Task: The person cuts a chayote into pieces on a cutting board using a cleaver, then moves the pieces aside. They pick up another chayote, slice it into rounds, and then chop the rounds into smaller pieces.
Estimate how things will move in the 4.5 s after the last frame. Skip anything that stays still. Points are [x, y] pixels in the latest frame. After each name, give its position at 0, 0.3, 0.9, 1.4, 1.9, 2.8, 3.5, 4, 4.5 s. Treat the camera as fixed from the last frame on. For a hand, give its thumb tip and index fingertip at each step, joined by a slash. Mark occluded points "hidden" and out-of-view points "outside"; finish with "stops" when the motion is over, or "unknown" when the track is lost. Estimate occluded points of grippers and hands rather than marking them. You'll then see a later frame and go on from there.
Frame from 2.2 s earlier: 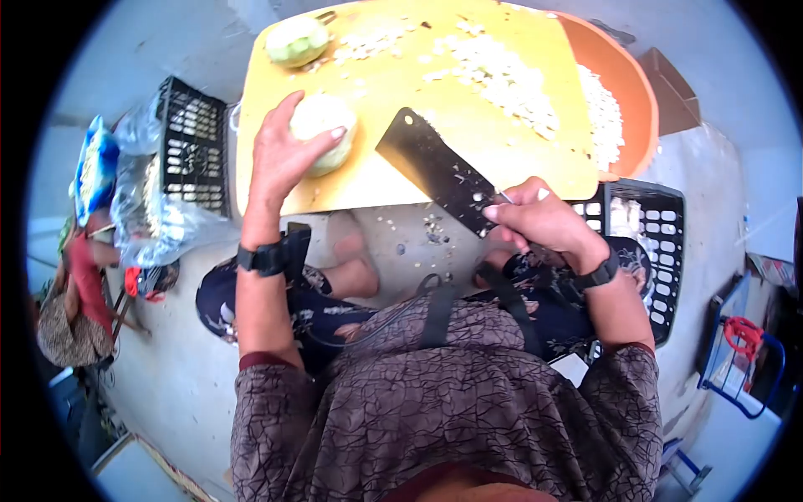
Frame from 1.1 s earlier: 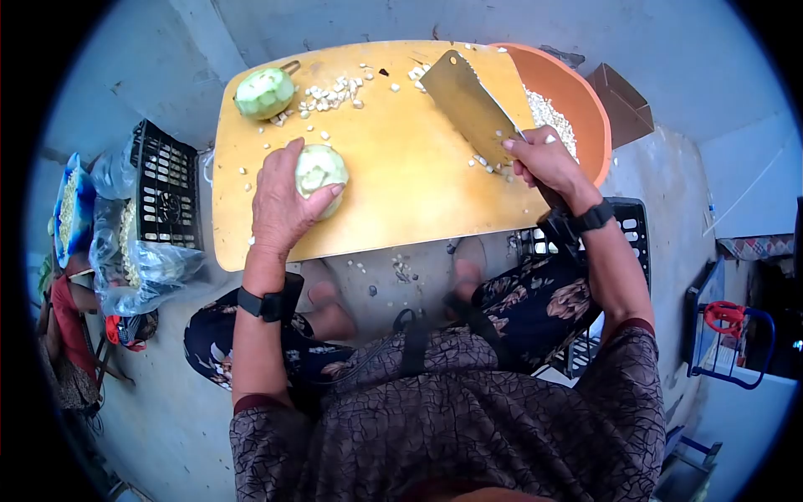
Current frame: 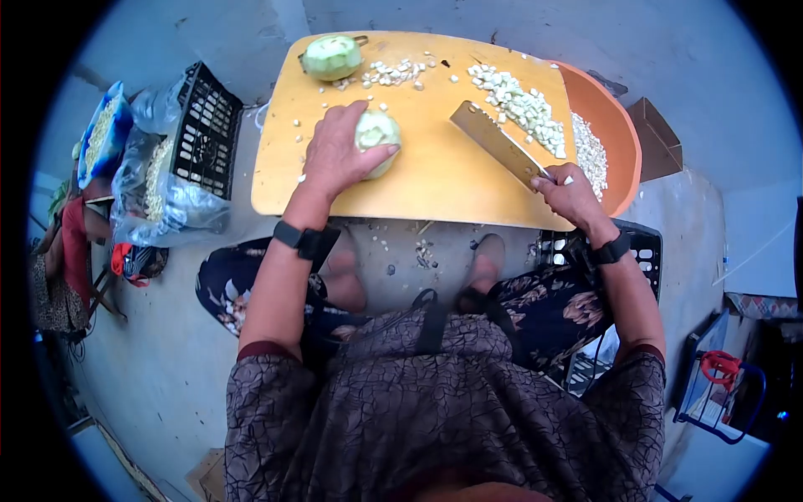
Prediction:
steel cleaver: [501, 146] [502, 139] [493, 139] [494, 142] [483, 144] [468, 162] [446, 152] [443, 139] [460, 149]
peeled pale green chayote: [374, 142] [372, 143] [438, 159] [448, 155] [450, 145] [445, 156] [446, 148] stops
left hand: [389, 149]/[364, 105] [391, 150]/[365, 103] [444, 189]/[442, 115] [435, 184]/[458, 139] [446, 170]/[458, 135] [446, 186]/[450, 170] [449, 174]/[450, 151] [454, 164]/[454, 141] [452, 166]/[453, 142]
right hand: [534, 183]/[543, 189] [526, 179]/[538, 187] [515, 184]/[525, 194] [513, 186]/[521, 200] [519, 181]/[524, 186] [543, 200]/[528, 174] [512, 189]/[511, 178] [498, 181]/[500, 184] [517, 187]/[522, 186]

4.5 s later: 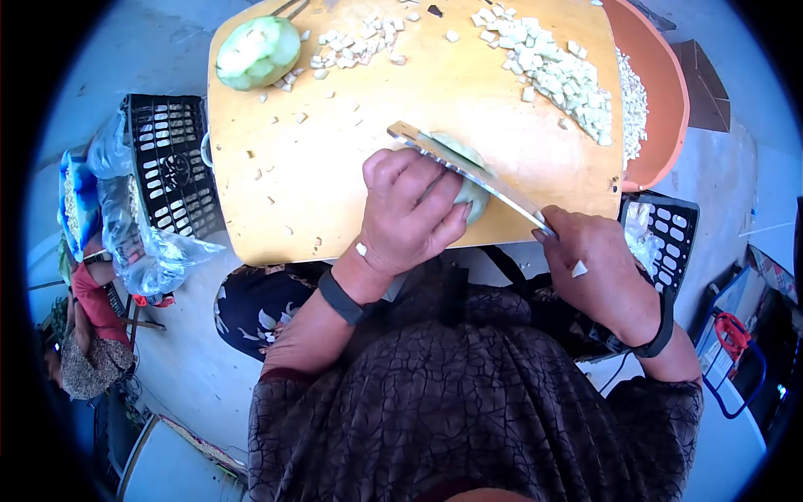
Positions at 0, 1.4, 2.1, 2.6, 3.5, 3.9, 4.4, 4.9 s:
steel cleaver: [468, 173] [456, 205] [430, 165] [442, 139] [436, 198] [450, 217] [444, 217] [452, 217]
left hand: [459, 207]/[457, 181] [461, 225]/[462, 199] [457, 206]/[457, 188] [444, 203]/[452, 185] [451, 219]/[450, 190] [456, 230]/[451, 169] [459, 234]/[456, 182] [456, 230]/[463, 199]
right hand: [546, 238]/[553, 238] [564, 282]/[552, 250] [524, 228]/[523, 222] [507, 196]/[507, 196] [545, 272]/[536, 228] [551, 297]/[545, 249] [558, 290]/[539, 245] [566, 290]/[548, 245]

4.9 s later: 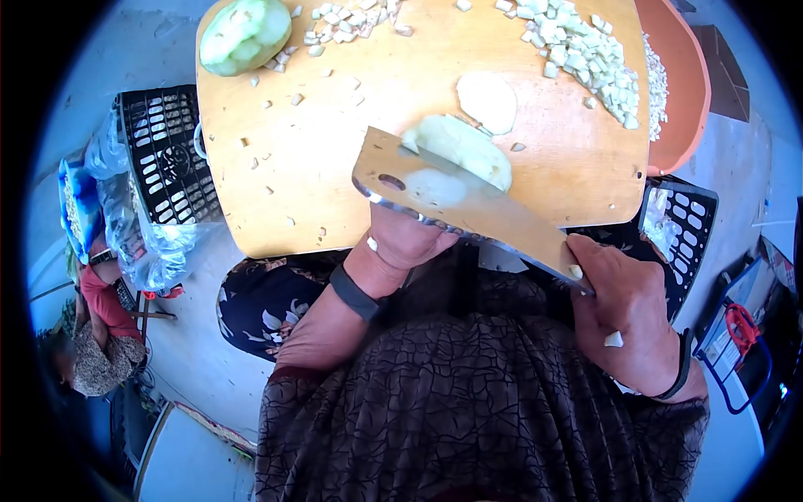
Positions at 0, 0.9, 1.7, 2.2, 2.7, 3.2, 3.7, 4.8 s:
steel cleaver: [467, 207] [463, 198] [462, 204] [456, 193] [440, 171] [430, 141] [458, 107] [445, 199]
left hand: [471, 217]/[479, 184] [464, 201]/[464, 180] [478, 215]/[478, 183] [468, 205]/[475, 186] [465, 201]/[459, 197] [459, 190]/[463, 183] [459, 188]/[464, 182] [466, 212]/[455, 178]
right hand: [591, 291]/[574, 242] [577, 284]/[566, 255] [584, 290]/[569, 235] [579, 273]/[565, 239] [555, 246]/[544, 219] [520, 206]/[519, 202] [527, 179]/[528, 175] [577, 284]/[560, 237]

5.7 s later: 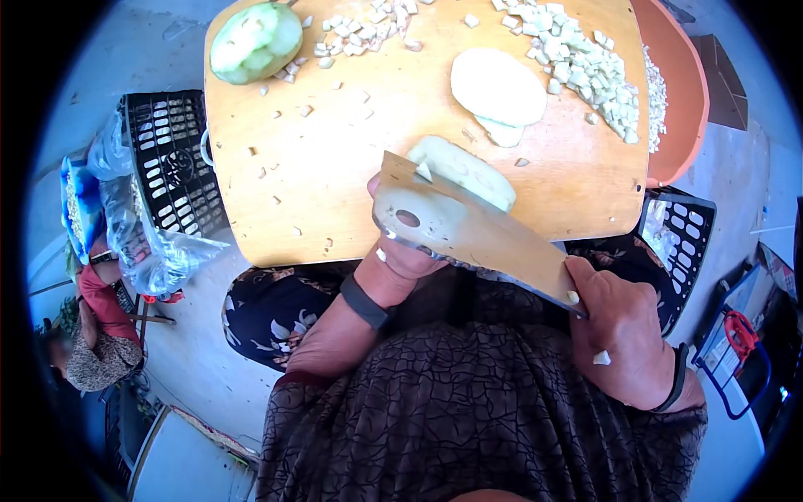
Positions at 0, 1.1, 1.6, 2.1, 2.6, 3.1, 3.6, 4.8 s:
steel cleaver: [474, 233] [452, 191] [436, 158] [451, 141] [470, 149] [464, 175] [463, 232] [457, 212]
left hand: [369, 171]/[456, 150] [467, 209]/[469, 202] [462, 196]/[467, 200] [460, 197]/[464, 200] [460, 201]/[469, 198] [456, 215]/[462, 205] [453, 221]/[451, 174] [473, 222]/[473, 206]
right hand: [586, 312]/[571, 260] [552, 266]/[546, 244] [525, 227]/[521, 223] [526, 204]/[524, 199] [541, 212]/[529, 185] [568, 264]/[559, 217] [580, 310]/[561, 258] [561, 285]/[549, 262]

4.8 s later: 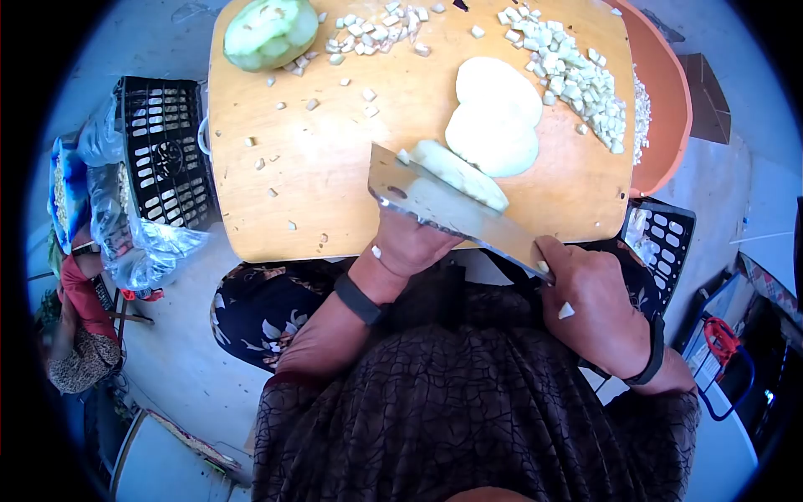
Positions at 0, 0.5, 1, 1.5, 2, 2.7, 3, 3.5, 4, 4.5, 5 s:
steel cleaver: [455, 211] [444, 189] [446, 185] [471, 204] [432, 163] [481, 139] [500, 135] [460, 209] [470, 235] [467, 234] [455, 219]
peeled pale green chayote: [455, 181] [458, 183] [459, 185] [457, 182] [449, 180] [462, 194] [466, 196] [462, 186] stops
left hand: [470, 222]/[474, 204] [470, 210]/[472, 204] [466, 211]/[471, 199] [463, 208]/[465, 207] [467, 207]/[467, 198] [456, 206]/[468, 202] [456, 204]/[469, 200] [463, 223]/[454, 198] [447, 225]/[446, 185] [459, 234]/[448, 179] [465, 225]/[461, 188]
right hand: [554, 282]/[543, 260] [531, 259]/[530, 249] [520, 260]/[529, 244] [546, 271]/[551, 263] [513, 226]/[512, 223] [526, 225]/[515, 196] [540, 226]/[531, 188] [553, 282]/[546, 240] [568, 310]/[556, 263] [564, 308]/[551, 266] [546, 297]/[550, 280]

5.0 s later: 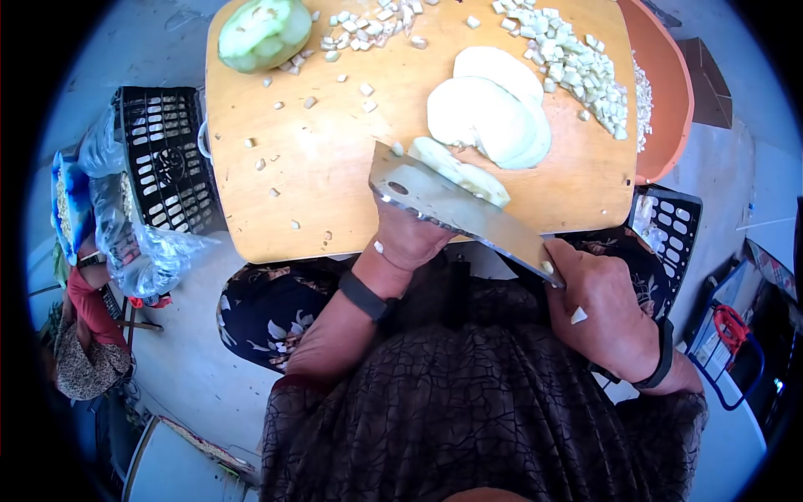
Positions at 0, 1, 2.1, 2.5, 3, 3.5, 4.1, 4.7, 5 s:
steel cleaver: [459, 210] [430, 166] [443, 137] [444, 127] [449, 125] [448, 129] [455, 140] [447, 152] [447, 149]
left hand: [470, 217]/[464, 179] [470, 204]/[466, 199] [484, 209]/[470, 185] [482, 203]/[468, 179] [485, 210]/[476, 181] [483, 212]/[483, 180] [465, 265]/[480, 265] [437, 230]/[442, 222] [427, 205]/[432, 190]
right hand: [555, 287]/[559, 269] [509, 225]/[510, 221] [516, 212]/[511, 200] [513, 206]/[505, 196] [506, 207]/[507, 196] [512, 207]/[508, 201] [527, 199]/[514, 178] [520, 213]/[519, 213] [514, 212]/[520, 209]

